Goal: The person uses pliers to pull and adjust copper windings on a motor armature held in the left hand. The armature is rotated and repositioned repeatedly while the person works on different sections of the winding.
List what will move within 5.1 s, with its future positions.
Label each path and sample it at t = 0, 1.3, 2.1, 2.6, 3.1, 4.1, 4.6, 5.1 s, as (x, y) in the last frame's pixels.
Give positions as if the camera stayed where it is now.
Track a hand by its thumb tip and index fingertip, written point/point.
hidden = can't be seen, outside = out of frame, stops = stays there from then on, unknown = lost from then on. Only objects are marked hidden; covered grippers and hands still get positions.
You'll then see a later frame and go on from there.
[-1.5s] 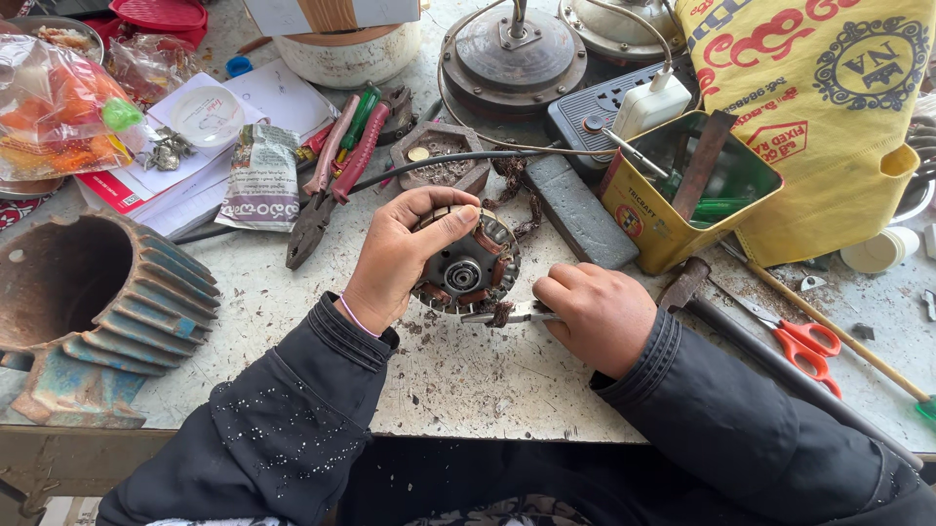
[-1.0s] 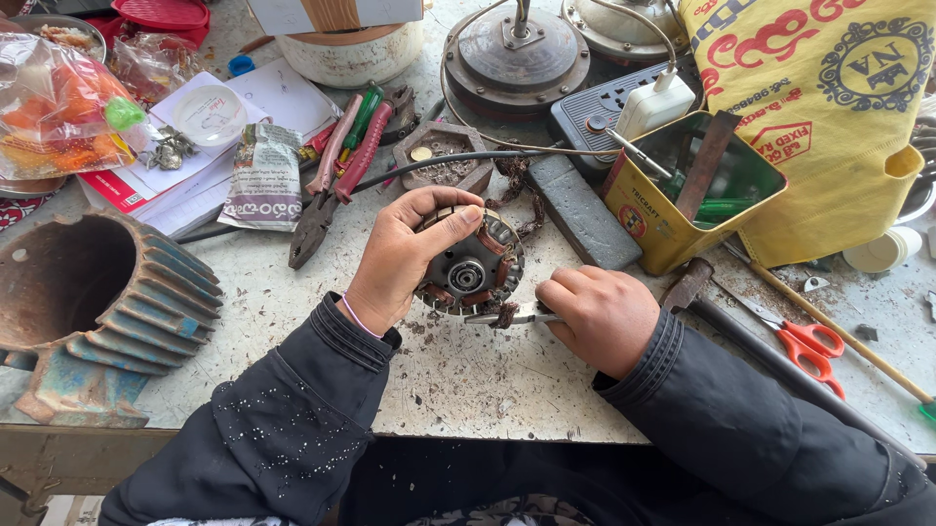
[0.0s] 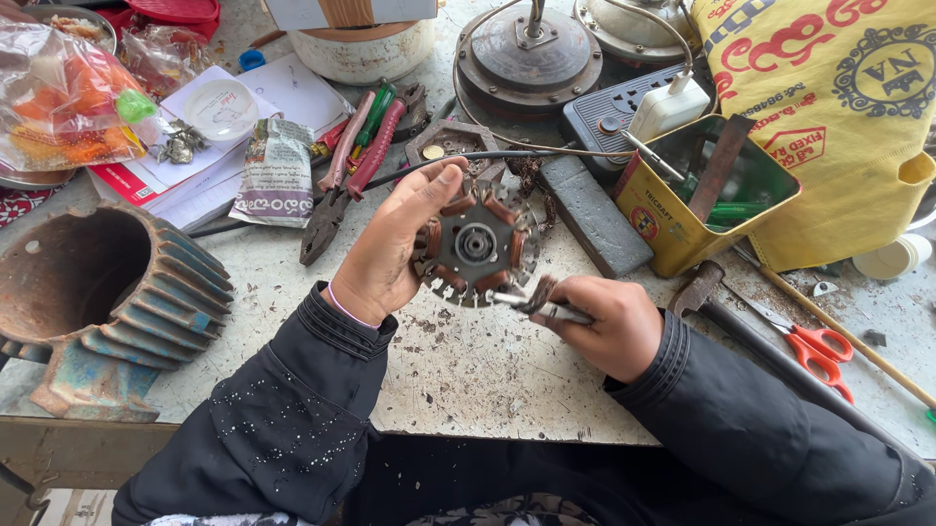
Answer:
round motor armature with copper windings: (474, 244) (493, 216) (478, 202) (482, 200) (485, 202) (476, 198) (466, 194) (457, 188)
bare metal long-nose pliers: (547, 308) (554, 284) (555, 264) (561, 253) (567, 252) (587, 233) (599, 213) (578, 260)
left hand: (450, 168)/(473, 166) (478, 211)/(500, 196) (467, 199)/(477, 175) (484, 207)/(488, 182) (489, 206)/(494, 182) (480, 201)/(471, 163) (466, 194)/(475, 172) (450, 184)/(465, 172)
right hand: (540, 326)/(550, 303) (550, 316)/(547, 329) (587, 277)/(586, 253) (577, 270)/(586, 253) (557, 279)/(591, 249) (593, 248)/(604, 231) (618, 232)/(626, 221) (604, 270)/(590, 260)

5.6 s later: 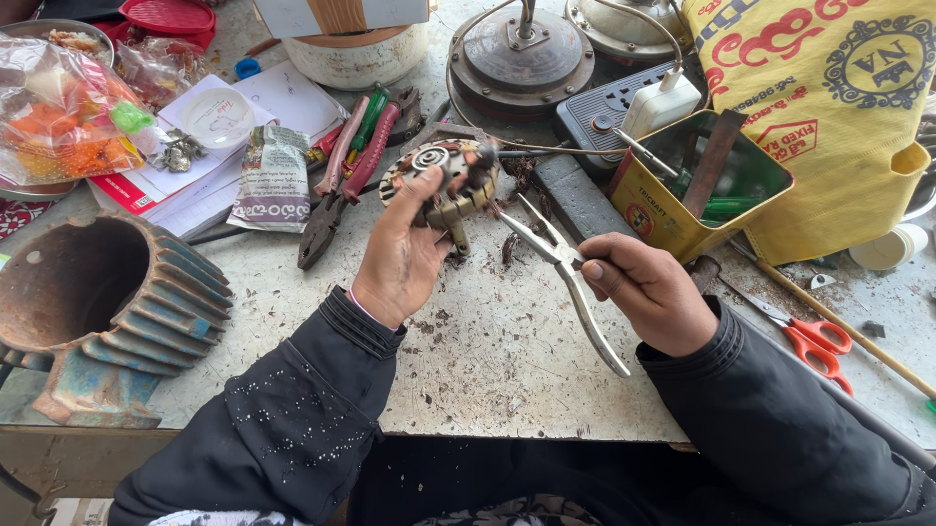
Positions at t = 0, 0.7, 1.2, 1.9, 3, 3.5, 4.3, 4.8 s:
round motor armature with copper windings: (439, 178) (455, 193) (471, 203) (482, 210) (481, 209) (485, 211) (476, 214) (472, 211)
bare metal long-nose pliers: (566, 259) (563, 261) (562, 262) (560, 265) (575, 239) (576, 243) (559, 273) (556, 272)
left hand: (432, 172)/(451, 166) (452, 192)/(464, 181) (470, 206)/(468, 167) (496, 230)/(478, 174) (497, 223)/(491, 175) (498, 230)/(485, 171) (483, 241)/(478, 178) (479, 236)/(476, 181)
right hand: (590, 268)/(577, 260) (585, 271)/(570, 265) (584, 270)/(569, 262) (568, 280)/(572, 266) (582, 264)/(584, 217) (576, 270)/(586, 239) (575, 284)/(557, 314) (561, 309)/(547, 304)

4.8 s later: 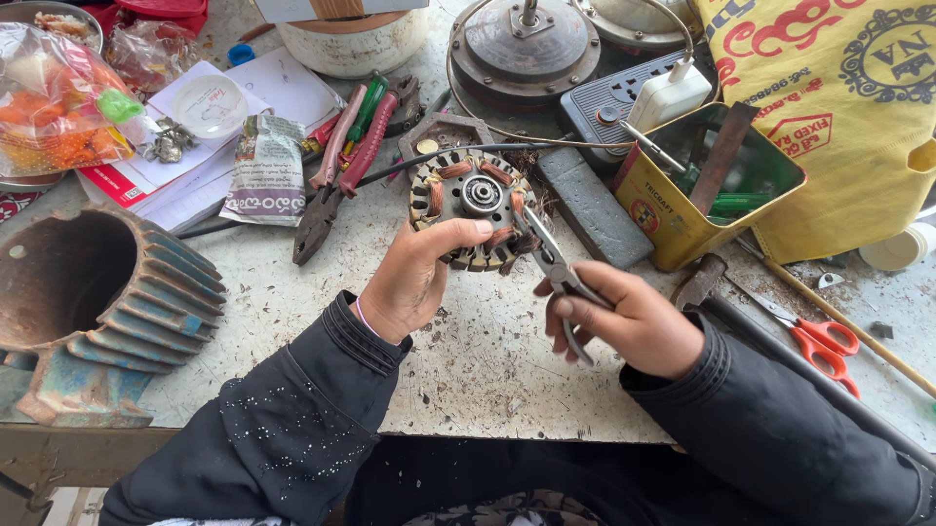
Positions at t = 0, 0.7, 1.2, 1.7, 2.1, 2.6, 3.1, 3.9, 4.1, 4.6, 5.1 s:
round motor armature with copper windings: (472, 206) (487, 215) (475, 203) (473, 199) (473, 201) (478, 207) (479, 214) (482, 237) (494, 226) (467, 277) (478, 339)
bare metal long-nose pliers: (557, 269) (572, 263) (585, 213) (583, 191) (573, 214) (573, 224) (570, 251) (550, 322) (556, 310) (559, 317) (563, 393)
left hand: (479, 231)/(476, 175) (505, 241)/(490, 176) (488, 214)/(479, 172) (493, 204)/(489, 174) (496, 222)/(487, 171) (508, 235)/(496, 182) (496, 244)/(496, 184) (470, 272)/(507, 192) (487, 258)/(521, 204) (494, 200)/(502, 224) (557, 304)/(512, 297)
right hand: (563, 307)/(548, 301) (570, 291)/(586, 264) (591, 237)/(594, 186) (590, 206)/(601, 156) (605, 241)/(599, 210) (603, 252)/(604, 226) (585, 294)/(597, 269) (545, 359)/(511, 350) (538, 347)/(540, 349) (554, 346)/(550, 350) (565, 430)/(577, 438)

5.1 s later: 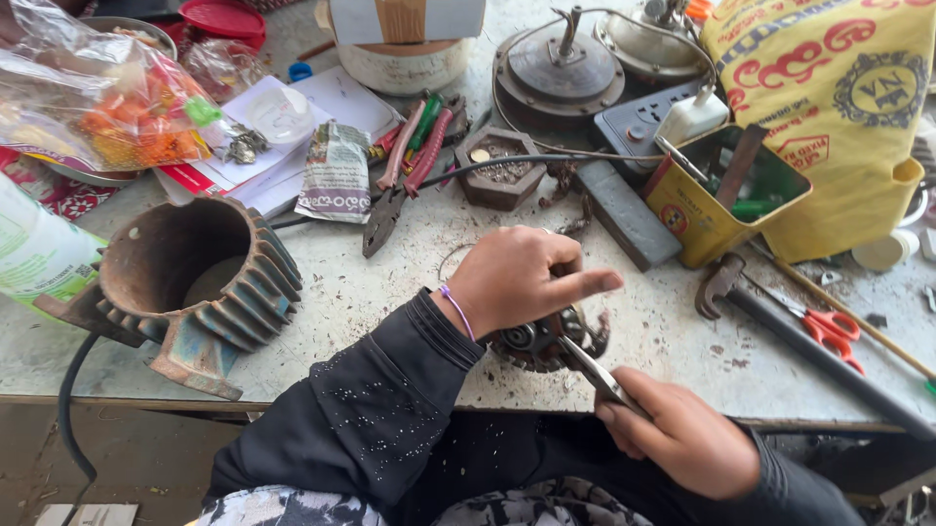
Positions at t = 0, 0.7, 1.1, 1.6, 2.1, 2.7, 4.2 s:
round motor armature with copper windings: (534, 324) (551, 366) (552, 347) (552, 337) (554, 342) (559, 334) (551, 295)
bare metal long-nose pliers: (601, 380) (572, 435) (579, 417) (588, 404) (588, 417) (617, 412) (639, 251)
left hand: (613, 288)/(560, 288) (622, 338)/(555, 326) (596, 281)/(542, 306) (595, 256)/(544, 287) (602, 273)/(550, 299) (620, 276)/(564, 291) (546, 220)/(565, 231)
right hand: (606, 413)/(615, 421) (542, 462)/(562, 484) (569, 447)/(575, 475) (586, 443)/(562, 448) (627, 449)/(577, 462) (607, 439)/(636, 440) (633, 240)/(669, 246)

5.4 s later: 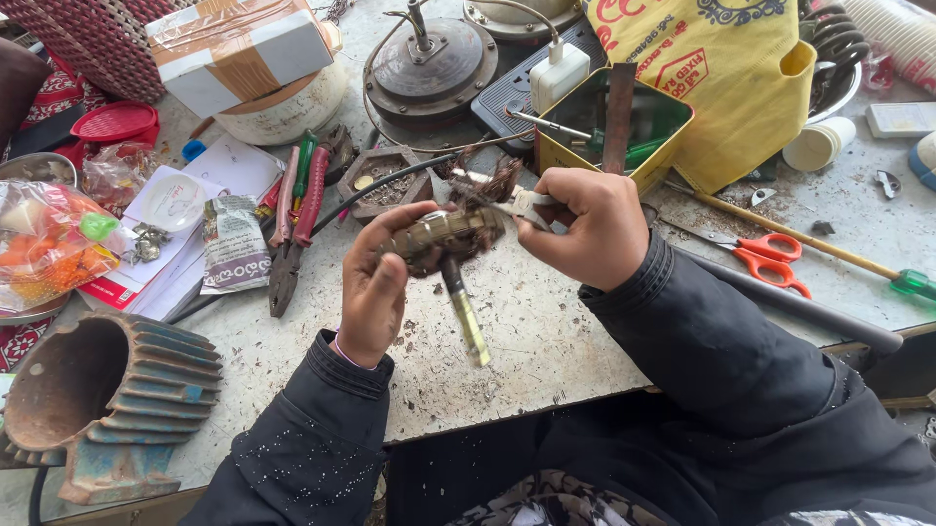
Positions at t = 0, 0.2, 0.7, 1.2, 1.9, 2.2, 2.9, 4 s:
round motor armature with copper windings: (443, 240) (446, 260) (457, 276) (489, 253) (477, 251) (463, 265) (466, 256) (474, 270)
bare metal long-nose pliers: (526, 206) (526, 214) (523, 222) (525, 210) (516, 201) (535, 205) (550, 202) (519, 218)
left hand: (393, 259)/(423, 211) (371, 228)/(429, 231) (400, 221)/(475, 235) (423, 254)/(391, 179) (525, 322)/(432, 191) (460, 328)/(461, 206) (389, 234)/(487, 222) (469, 267)/(469, 234)
right hand: (523, 224)/(546, 207) (521, 229)/(542, 211) (521, 235)/(544, 217) (522, 231)/(539, 231) (505, 239)/(503, 230) (528, 225)/(549, 211) (543, 217)/(566, 197) (534, 243)/(534, 217)

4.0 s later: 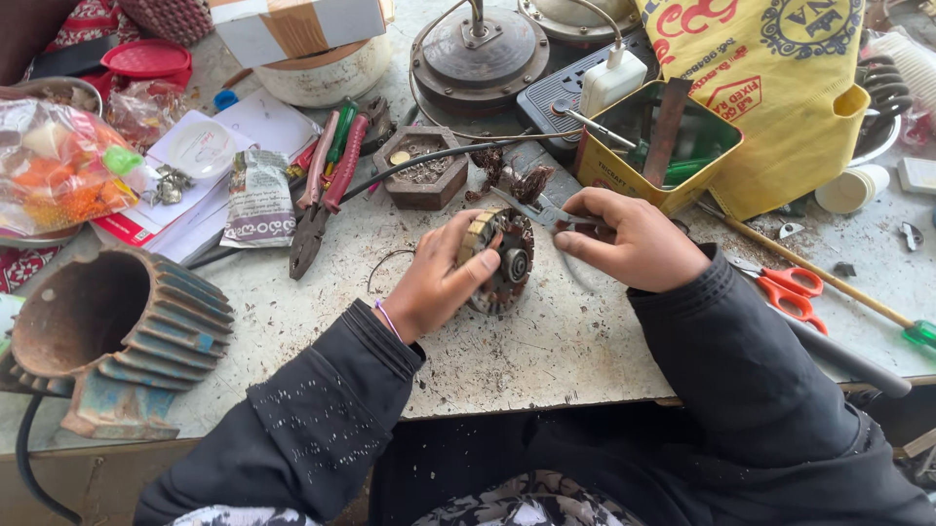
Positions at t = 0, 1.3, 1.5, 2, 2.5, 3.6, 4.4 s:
round motor armature with copper windings: (496, 262) (491, 284) (491, 284) (496, 280) (487, 275) (505, 266) (523, 285)
bare metal long-nose pliers: (548, 216) (549, 261) (548, 260) (538, 251) (536, 238) (556, 226) (580, 225)
left hand: (494, 257)/(494, 226) (481, 266)/(492, 235) (482, 267)/(493, 237) (489, 257)/(491, 230) (502, 259)/(496, 195) (510, 326)/(487, 225) (476, 308)/(521, 296)
right hand: (561, 243)/(563, 218) (558, 269)/(530, 234) (552, 269)/(539, 233) (551, 298)/(555, 249) (546, 281)/(541, 236) (567, 249)/(565, 215) (596, 234)/(585, 211)

